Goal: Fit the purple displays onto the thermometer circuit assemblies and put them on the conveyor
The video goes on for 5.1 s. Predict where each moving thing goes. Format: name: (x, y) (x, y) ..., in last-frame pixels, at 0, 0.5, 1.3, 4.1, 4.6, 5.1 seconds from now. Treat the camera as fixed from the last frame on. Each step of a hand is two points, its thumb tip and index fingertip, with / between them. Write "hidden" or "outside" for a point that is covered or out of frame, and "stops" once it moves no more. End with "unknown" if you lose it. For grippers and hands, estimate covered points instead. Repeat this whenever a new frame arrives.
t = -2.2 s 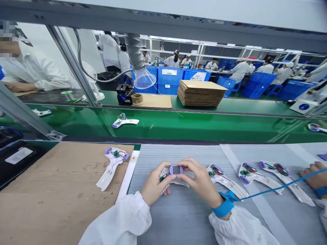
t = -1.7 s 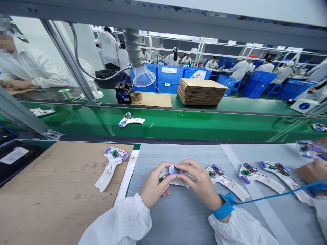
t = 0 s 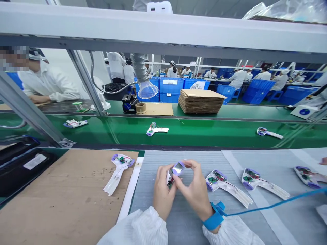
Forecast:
purple display: (178, 169) (174, 176) (175, 174) hidden hidden (182, 170)
right hand: (178, 176)/(184, 163) (175, 183)/(178, 169) (176, 183)/(178, 159) unknown

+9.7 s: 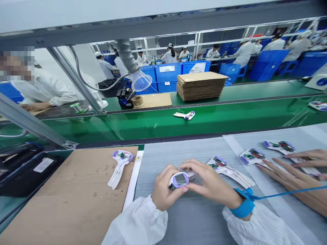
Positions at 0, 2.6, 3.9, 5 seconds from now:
purple display: (180, 180) hidden (181, 165) (183, 169)
white thermometer circuit assembly: (179, 181) (180, 182) (179, 172) (177, 173)
left hand: (189, 189)/(185, 180) (185, 190)/(182, 176) (183, 171)/(181, 166) (185, 175)/(184, 170)

